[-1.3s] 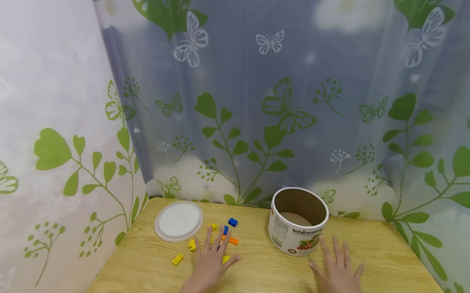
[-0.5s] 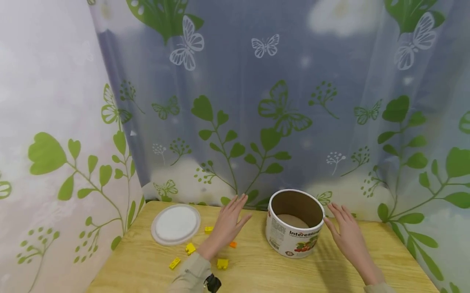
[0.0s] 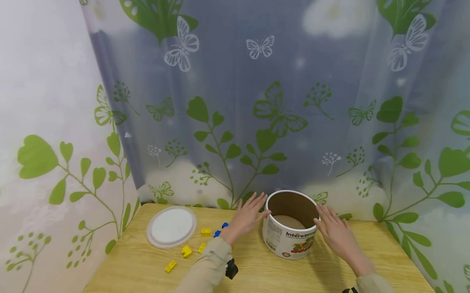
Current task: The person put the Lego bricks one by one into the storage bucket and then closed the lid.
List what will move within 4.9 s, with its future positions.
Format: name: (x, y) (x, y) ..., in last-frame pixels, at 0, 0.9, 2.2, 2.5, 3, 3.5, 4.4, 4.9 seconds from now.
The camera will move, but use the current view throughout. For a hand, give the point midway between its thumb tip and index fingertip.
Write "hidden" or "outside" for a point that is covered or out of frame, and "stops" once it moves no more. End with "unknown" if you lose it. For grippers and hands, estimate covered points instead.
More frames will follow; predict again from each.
white storage bucket: (291, 225) (290, 226) (279, 239) (278, 243) (279, 252) (279, 255) stops
left hand: (266, 201) (268, 205) (256, 218) (255, 222) (255, 232) unknown
right hand: (312, 209) (311, 211) (301, 222) (301, 226) (302, 234) (303, 239) (302, 231) (298, 231)

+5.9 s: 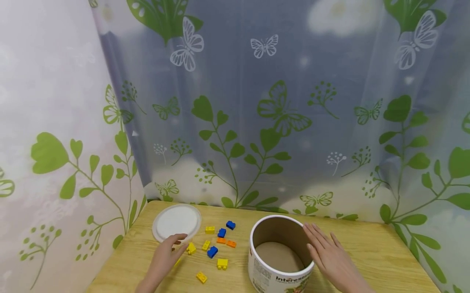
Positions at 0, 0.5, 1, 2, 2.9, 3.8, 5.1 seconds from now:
narrow yellow Lego brick: (175, 262) (176, 262) (178, 261) (218, 233) (260, 222) (283, 234) hidden
left hand: (191, 235) (184, 254) (184, 255) (224, 230) (263, 221) (285, 232) (274, 214)

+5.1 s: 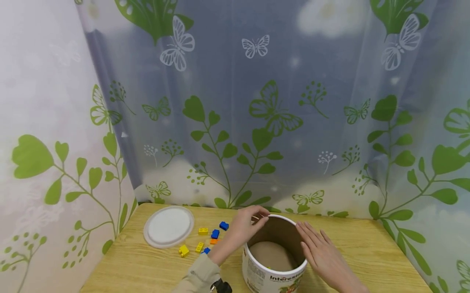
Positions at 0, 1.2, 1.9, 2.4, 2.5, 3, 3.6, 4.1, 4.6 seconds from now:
tall yellow Lego brick: (184, 251) hidden (184, 250) (184, 250) (186, 248) (195, 238) (217, 229) (237, 222) (259, 223)
left hand: (267, 213) (208, 221) (191, 243) (190, 246) (191, 244) (201, 235) (222, 226) (240, 219) (262, 219)

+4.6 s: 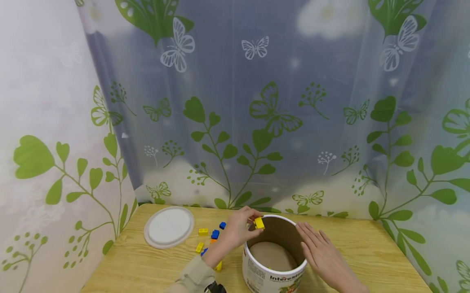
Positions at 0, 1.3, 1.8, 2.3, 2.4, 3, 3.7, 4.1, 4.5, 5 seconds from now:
tall yellow Lego brick: (259, 223) (276, 241) (278, 255) stops
flat golden-yellow Lego brick: (196, 280) (196, 280) (196, 280) (196, 280) (196, 280) (196, 280) (196, 280) (196, 280) (195, 280) (198, 270)
left hand: (262, 219) (277, 227) (274, 216) (254, 211) (249, 211) (227, 220) (215, 247) (209, 263) (202, 274) (205, 266)

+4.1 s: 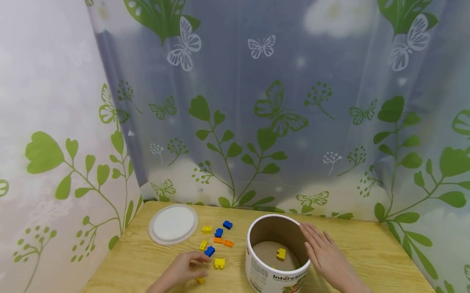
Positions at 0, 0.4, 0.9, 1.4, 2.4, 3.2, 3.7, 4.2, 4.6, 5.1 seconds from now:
flat golden-yellow Lego brick: (201, 280) (198, 277) (201, 268) (209, 248) (241, 224) (274, 227) (278, 234) (277, 234) (257, 253) (257, 253)
left hand: (212, 261) (206, 272) (208, 264) (215, 243) (245, 221) (276, 223) (280, 230) (280, 230) (280, 224) (268, 213)

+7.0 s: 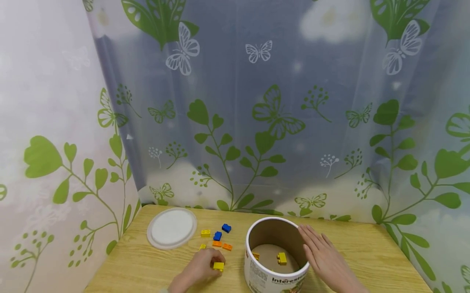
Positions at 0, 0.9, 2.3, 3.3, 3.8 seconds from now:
tall yellow Lego brick: (218, 266) (226, 248) (264, 226) (276, 238) (263, 260)
left hand: (225, 263) (231, 245) (268, 223) (278, 235) (280, 227)

